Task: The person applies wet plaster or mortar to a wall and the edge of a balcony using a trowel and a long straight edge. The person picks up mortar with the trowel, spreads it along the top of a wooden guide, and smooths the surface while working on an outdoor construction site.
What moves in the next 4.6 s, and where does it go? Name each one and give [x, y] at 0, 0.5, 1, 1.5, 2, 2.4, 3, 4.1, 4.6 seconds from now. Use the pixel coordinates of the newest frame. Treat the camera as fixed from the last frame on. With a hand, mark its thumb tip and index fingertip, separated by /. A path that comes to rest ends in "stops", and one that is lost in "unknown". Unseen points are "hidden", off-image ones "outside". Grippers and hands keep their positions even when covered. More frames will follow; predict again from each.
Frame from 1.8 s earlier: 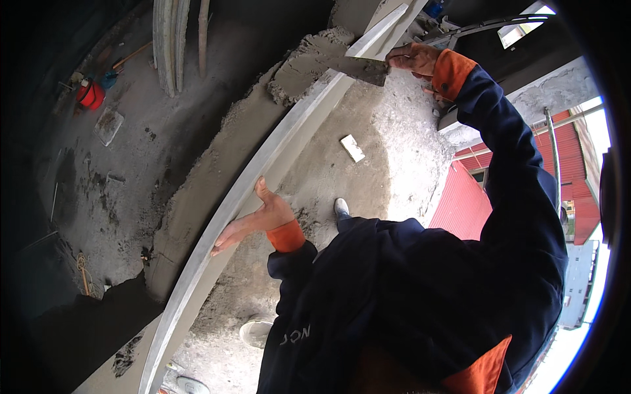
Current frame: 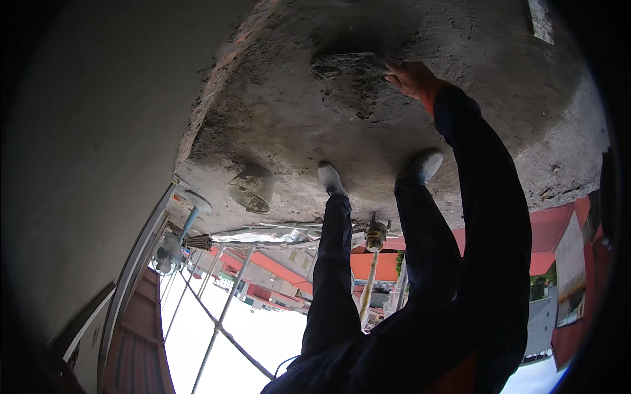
pointed trowel with wooden handle: [363, 62] [409, 66] [408, 97] [367, 99] [433, 264] hidden hidden hidden hidden
right hand: [391, 78]/[387, 63] [422, 92]/[426, 76] [408, 126]/[413, 115] [383, 118]/[384, 116] [463, 310]/[461, 285] unknown

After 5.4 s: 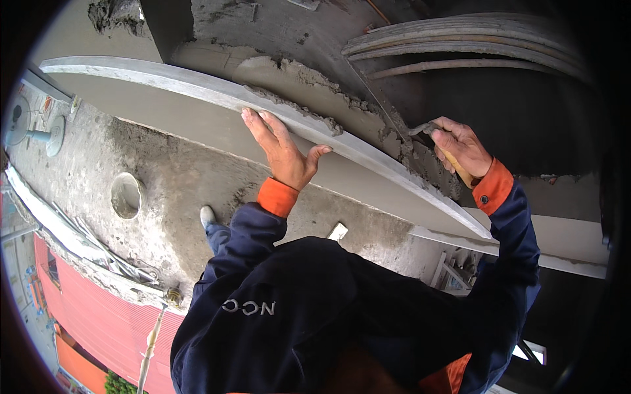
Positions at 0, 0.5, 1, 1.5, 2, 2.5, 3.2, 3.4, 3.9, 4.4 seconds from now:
pointed trowel with wooden handle: [404, 130] [311, 91] [305, 60] [371, 110] [438, 154] [419, 162] [449, 165] [409, 142] [288, 44] [352, 106]
long aluminium straight edge: [276, 113] [253, 104] [251, 102] [293, 119] [304, 126] [314, 133] [297, 121] [280, 114] [253, 101] [272, 108]
right hand: [436, 130]/[437, 142] [330, 75]/[341, 103] [337, 52]/[344, 53] [394, 106]/[401, 101] [459, 161]/[463, 157] [440, 174]/[450, 166] [461, 194]/[468, 183] [423, 171]/[434, 151] [320, 73]/[331, 48] [379, 104]/[384, 107]

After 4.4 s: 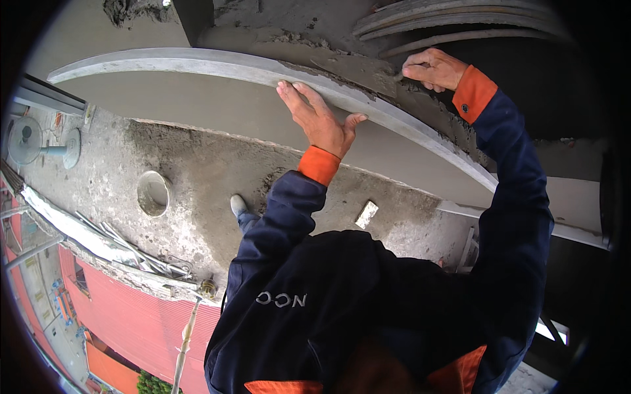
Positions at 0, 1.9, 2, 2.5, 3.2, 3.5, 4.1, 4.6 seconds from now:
pointed trowel with wooden handle: [380, 77] [273, 193] [273, 188] [292, 191] [399, 139] [289, 46] [296, 73] [263, 59]
long aluminium straight edge: [306, 82] hidden hidden hidden [277, 74] [276, 73] [268, 74] [256, 73]
right hand: [405, 73]/[409, 77] [279, 202]/[280, 196] [278, 199]/[279, 193] [297, 208]/[299, 198] [436, 192]/[440, 165] [308, 82]/[313, 54] [322, 66]/[327, 68] [303, 51]/[301, 45]

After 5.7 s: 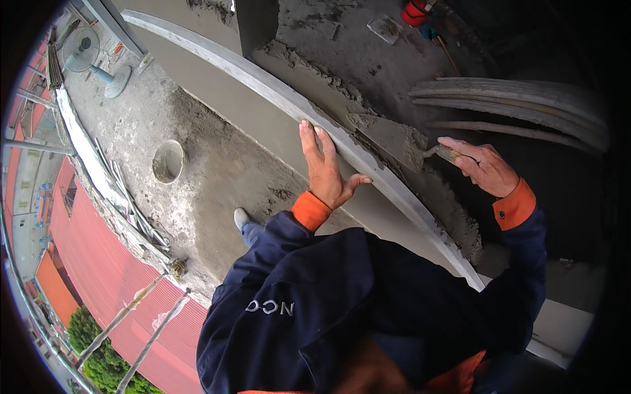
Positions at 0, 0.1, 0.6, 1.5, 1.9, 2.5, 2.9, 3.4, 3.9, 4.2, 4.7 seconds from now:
pointed trowel with wooden handle: [409, 148] [405, 130] [426, 212] [273, 266] [255, 233] [283, 203] [294, 217] [345, 294] [474, 271] [473, 265] [479, 270]
long aluminium straight edge: [320, 123] [314, 119] [317, 123] [346, 132] [342, 123] [276, 117] [374, 128] [388, 182] [391, 188] [400, 200] [392, 194]
left hand: [371, 180]/[321, 127] [369, 179]/[316, 127] [370, 182]/[322, 131] [358, 161]/[301, 104] [364, 135]/[359, 106] [382, 136]/[358, 112] [358, 144]/[347, 112] [358, 175]/[310, 119] [363, 181]/[313, 125] [365, 185]/[315, 128] [367, 189]/[313, 131]
right hand: [455, 159]/[440, 137] [451, 142]/[436, 122] [453, 249]/[455, 230] [266, 282]/[269, 283] [248, 247]/[252, 247] [278, 211]/[280, 211] [286, 233]/[290, 232] [334, 324]/[343, 322] [460, 292]/[448, 280] [462, 282]/[452, 266] [472, 287]/[470, 289]

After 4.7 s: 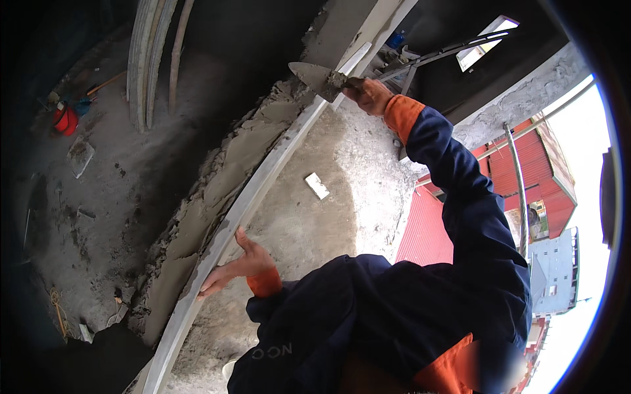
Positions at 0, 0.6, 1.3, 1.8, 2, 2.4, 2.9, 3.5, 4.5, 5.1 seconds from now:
pointed trowel with wooden handle: [325, 81] [356, 103] [318, 87] [346, 100] [317, 81] [304, 99] [287, 149] hidden [375, 296] [314, 204]
long aluminium straight edge: [246, 202] [240, 207] [231, 222] [225, 233] [223, 232] [224, 232] [226, 228] [208, 217] [218, 210] outside
right hand: [344, 90]/[344, 90] [374, 103]/[375, 105] [336, 84]/[335, 86] [368, 101]/[363, 102] [343, 79]/[347, 87] [323, 96]/[326, 106] [312, 154]/[305, 150] [395, 191]/[387, 191] [382, 304]/[384, 311] [301, 217]/[301, 211]

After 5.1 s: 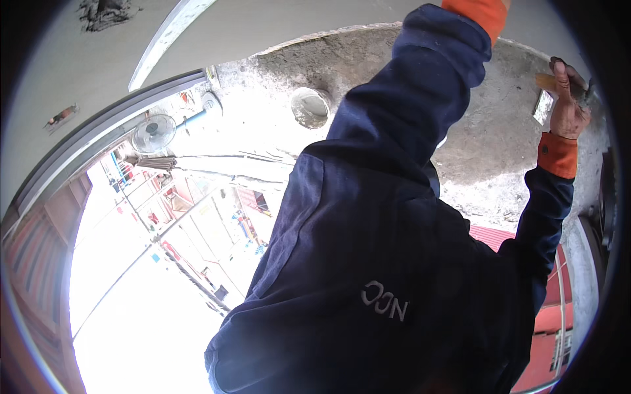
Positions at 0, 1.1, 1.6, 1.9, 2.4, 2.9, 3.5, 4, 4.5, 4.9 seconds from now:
pointed trowel with wooden handle: [567, 87] hidden hidden hidden [466, 145] [370, 183] [396, 167] [396, 167] [396, 167] hidden
long aluminium straight edge: [173, 28] outside hidden hidden hidden hidden hidden hidden hidden hidden
bent metal rod clamp: hidden hidden hidden hidden hidden hidden [365, 175] [366, 176] [350, 188] [411, 222]

